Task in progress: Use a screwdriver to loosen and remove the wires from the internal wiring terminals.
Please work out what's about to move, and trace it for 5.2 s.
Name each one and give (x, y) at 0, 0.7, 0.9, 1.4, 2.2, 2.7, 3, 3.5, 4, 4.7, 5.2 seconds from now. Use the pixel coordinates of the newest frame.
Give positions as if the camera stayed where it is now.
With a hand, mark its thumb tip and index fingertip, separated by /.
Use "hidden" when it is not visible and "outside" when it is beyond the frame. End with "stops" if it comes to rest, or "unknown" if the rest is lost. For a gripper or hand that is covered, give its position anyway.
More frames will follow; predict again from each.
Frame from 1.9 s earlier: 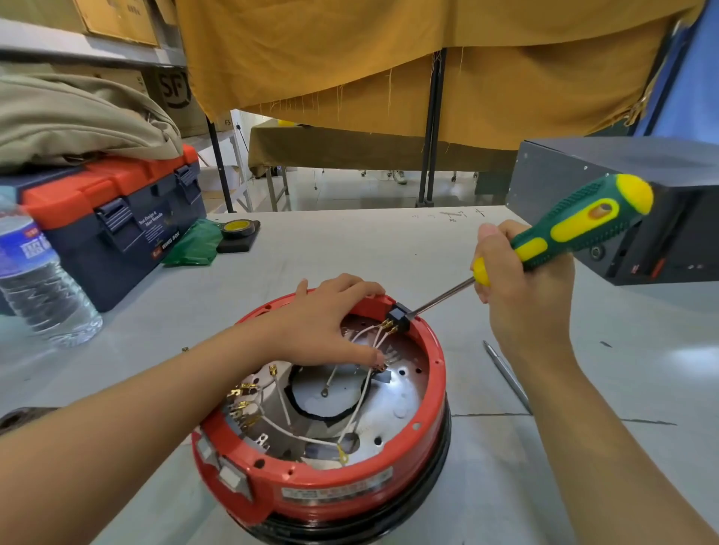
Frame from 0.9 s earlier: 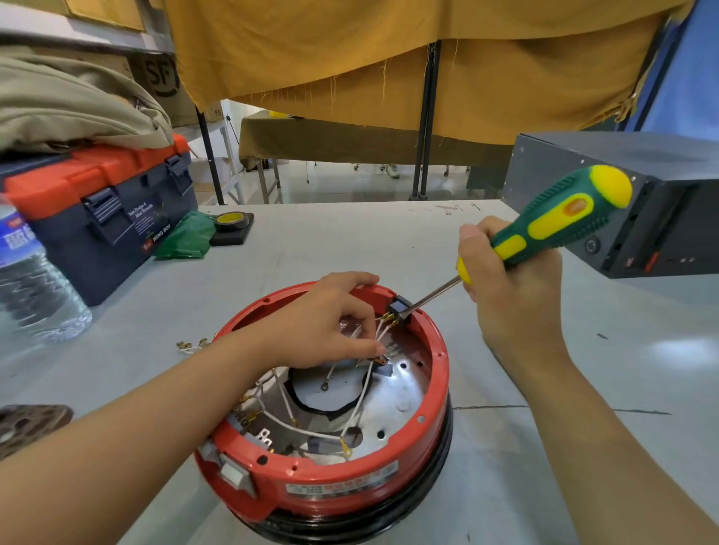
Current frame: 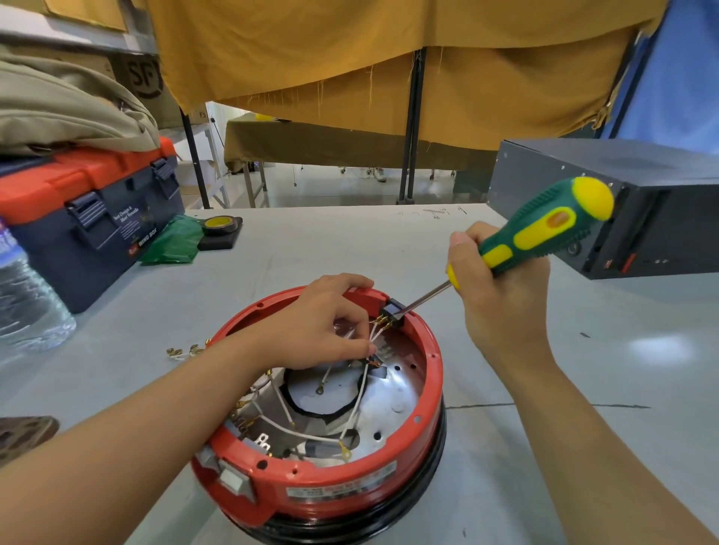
green and yellow screwdriver: (500, 256) (519, 292) (525, 297) (525, 297) (512, 306) (530, 281) (482, 288) (539, 280) (529, 288) (532, 277) (517, 285)
right hand: (457, 233)/(467, 273) (475, 261)/(475, 301) (478, 265)/(478, 305) (480, 262)/(474, 302) (462, 274)/(460, 305) (493, 257)/(488, 288) (441, 276)/(442, 308) (497, 253)/(496, 289) (482, 258)/(477, 298) (501, 255)/(493, 283) (491, 263)/(489, 292)

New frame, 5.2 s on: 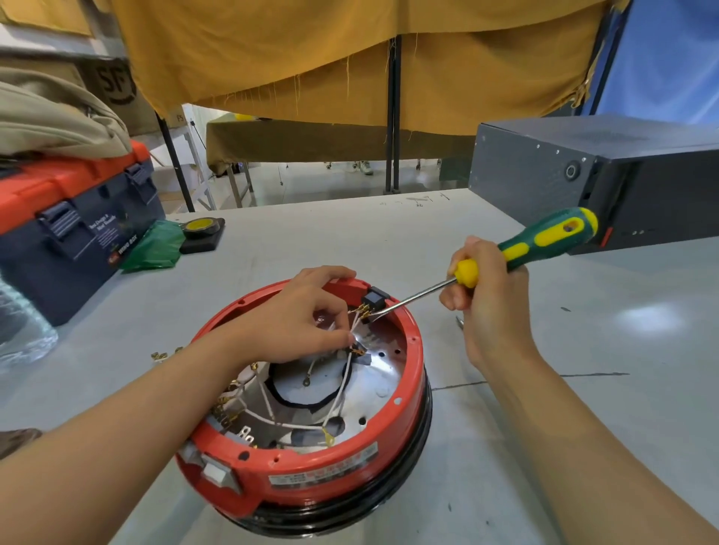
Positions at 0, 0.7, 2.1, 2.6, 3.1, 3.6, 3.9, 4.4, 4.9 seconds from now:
green and yellow screwdriver: (490, 263) (444, 277) (458, 272) (497, 256) (488, 264) (477, 271) (469, 270) (433, 223) (450, 204)
round red appliance housing: (306, 396) (305, 397) (315, 394) (323, 399) stops
short white wire with brass terminals: (335, 326) (272, 293) hidden hidden hidden hidden hidden hidden hidden
long branched white wire harness: (324, 428) (324, 428) (324, 428) (324, 428) (324, 428) (324, 428) (324, 428) (324, 428) (340, 425)
left hand: (352, 336)/(342, 345) (281, 298)/(279, 304) (284, 306)/(290, 271) (317, 326)/(308, 277) (352, 321)/(352, 298) (361, 333)/(366, 305) (362, 333)/(369, 308) (363, 336)/(368, 308) (369, 315)/(364, 313)
right hand: (464, 244)/(462, 272) (406, 257)/(405, 272) (422, 247)/(419, 267) (456, 230)/(453, 264) (445, 238)/(441, 269) (437, 242)/(438, 277) (427, 244)/(431, 279) (395, 206)/(415, 254) (413, 189)/(422, 233)

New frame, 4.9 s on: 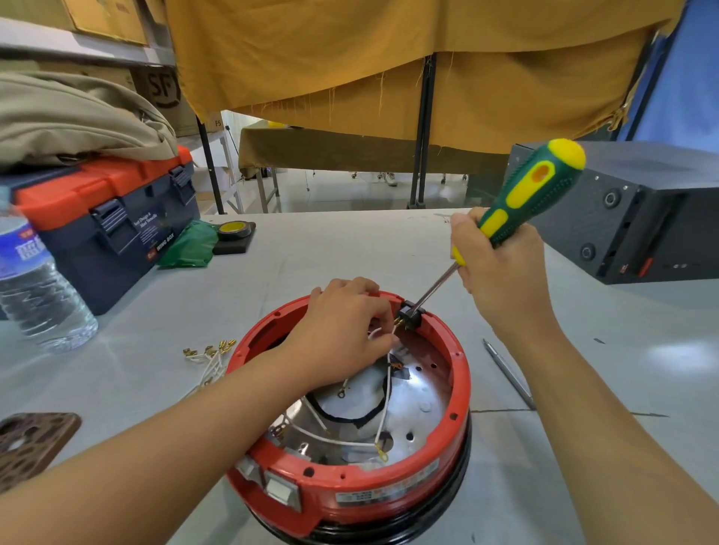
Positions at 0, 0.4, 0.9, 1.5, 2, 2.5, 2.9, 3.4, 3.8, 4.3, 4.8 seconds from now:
green and yellow screwdriver: (491, 228) (517, 246) (501, 255) (512, 246) (523, 250) (531, 249) (517, 250) (505, 255) (527, 250) (528, 251) (519, 247)
left hand: (397, 331)/(392, 329) (392, 331)/(392, 332) (394, 337)/(391, 333) (394, 337)/(387, 342) (394, 342)/(380, 351) stops
right hand: (454, 211)/(460, 255) (486, 227)/(482, 263) (460, 234)/(469, 277) (472, 225)/(475, 266) (491, 234)/(485, 263) (497, 228)/(491, 262) (480, 229)/(473, 269) (464, 232)/(466, 275) (497, 232)/(494, 262) (498, 227)/(491, 263) (486, 226)/(478, 263)

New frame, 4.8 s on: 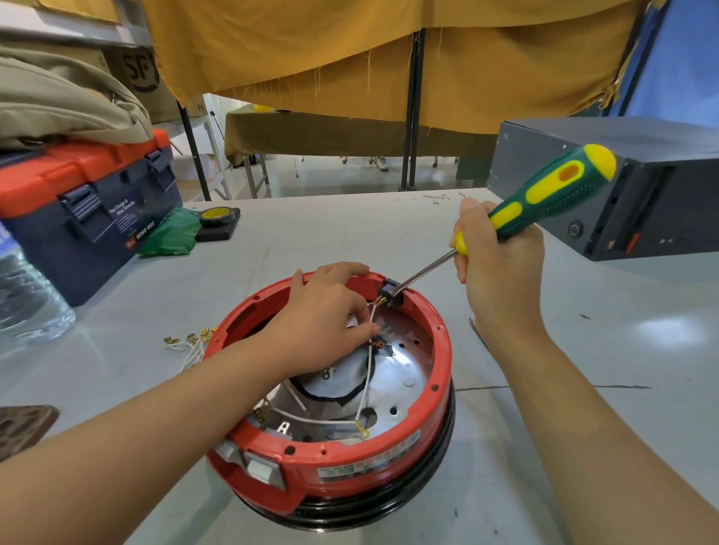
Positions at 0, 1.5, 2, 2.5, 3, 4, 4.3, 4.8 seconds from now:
green and yellow screwdriver: (501, 220) (513, 232) (500, 235) (468, 245) (454, 250) (452, 250) (457, 248) (475, 243)
long branched white wire harness: (357, 423) (363, 356) (343, 256) (229, 220) (197, 260) (170, 348) (161, 335) (161, 335)
left hand: (380, 325)/(366, 332) (348, 263)/(349, 272) (269, 205)/(276, 216) (130, 195)/(144, 196) (113, 279)/(125, 271) (161, 303)/(155, 317) (195, 268)/(199, 274) (341, 311)/(346, 261)
right hand: (467, 199)/(460, 239) (492, 201)/(486, 237) (479, 202)/(459, 242) (452, 210)/(433, 246) (436, 214)/(414, 251) (437, 214)/(414, 251) (439, 212)/(420, 248) (451, 211)/(438, 245)

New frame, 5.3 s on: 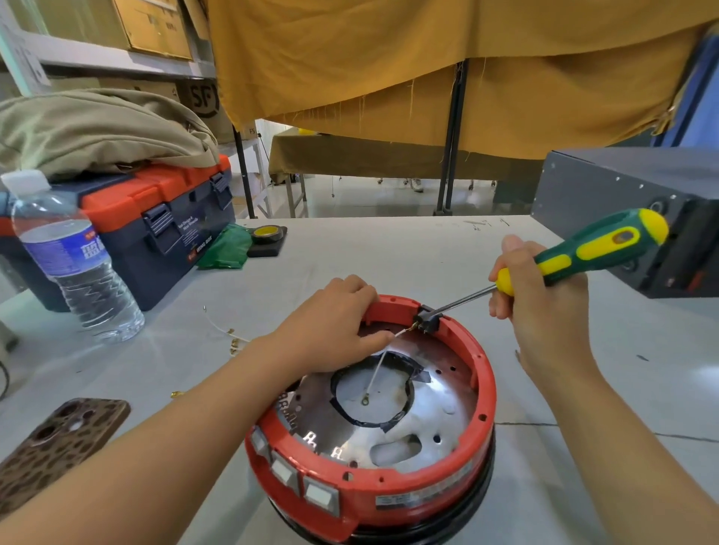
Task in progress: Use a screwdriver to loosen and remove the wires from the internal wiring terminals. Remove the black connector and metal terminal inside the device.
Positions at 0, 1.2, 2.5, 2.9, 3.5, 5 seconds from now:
green and yellow screwdriver: (543, 270) (520, 276) (555, 283) (509, 280) (457, 298) (524, 406)
white wire with ring terminal: (383, 354) (384, 356) (377, 353) (366, 309) (234, 344) hidden
left hand: (394, 331)/(379, 300) (400, 345)/(391, 349) (390, 339)/(383, 350) (374, 288)/(373, 302) (244, 326)/(246, 325) (407, 364)/(392, 303)
right hand: (512, 236)/(492, 280) (481, 251)/(486, 289) (542, 254)/(532, 278) (469, 262)/(470, 270) (432, 286)/(435, 285) (507, 389)/(467, 352)

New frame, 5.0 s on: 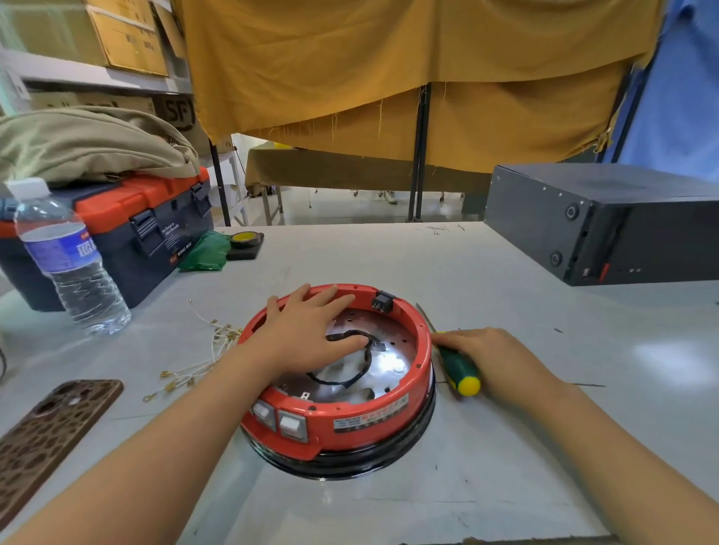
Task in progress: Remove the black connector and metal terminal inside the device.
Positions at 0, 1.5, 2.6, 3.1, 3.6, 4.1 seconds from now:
green and yellow screwdriver: (449, 356) (437, 378) stops
round red appliance housing: (337, 374) (334, 388) (347, 397) stops
small black power connector: (382, 302) (374, 305) (353, 307) (353, 307) (353, 304) (346, 288)
left hand: (365, 335)/(354, 290) (329, 321)/(335, 277) (345, 313)/(346, 296) (344, 310)/(351, 295) (344, 305)/(351, 292) (333, 293)/(345, 280)
right hand: (447, 356)/(416, 327) (372, 316)/(368, 295) (354, 317)/(355, 302) (354, 313)/(359, 298) (352, 310)/(359, 294) (347, 299)/(350, 284)

